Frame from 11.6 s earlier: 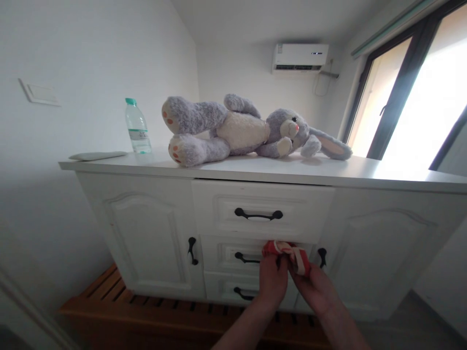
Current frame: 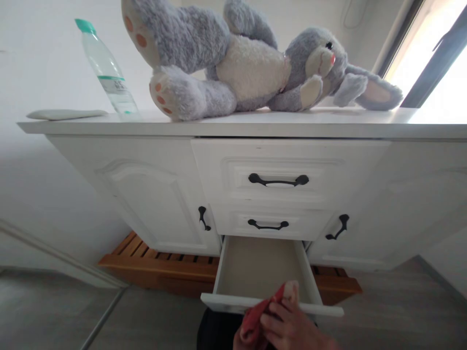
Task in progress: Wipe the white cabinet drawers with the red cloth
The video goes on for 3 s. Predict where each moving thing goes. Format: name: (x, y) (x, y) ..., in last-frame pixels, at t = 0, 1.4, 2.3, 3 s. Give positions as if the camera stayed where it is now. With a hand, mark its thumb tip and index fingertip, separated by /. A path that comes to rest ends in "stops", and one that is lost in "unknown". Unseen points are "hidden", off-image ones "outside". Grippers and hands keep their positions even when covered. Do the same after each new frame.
red and white cloth: (264, 311) (267, 241) (277, 263) (221, 241)
white drawer with black handle: (266, 290) (261, 248) stops
left hand: (258, 308)/(256, 312) (259, 246)/(260, 248) (257, 252)/(259, 256) (233, 282)/(238, 286)
right hand: (264, 332)/(265, 328) (262, 254)/(259, 251) (260, 267)/(257, 268) (216, 252)/(214, 248)

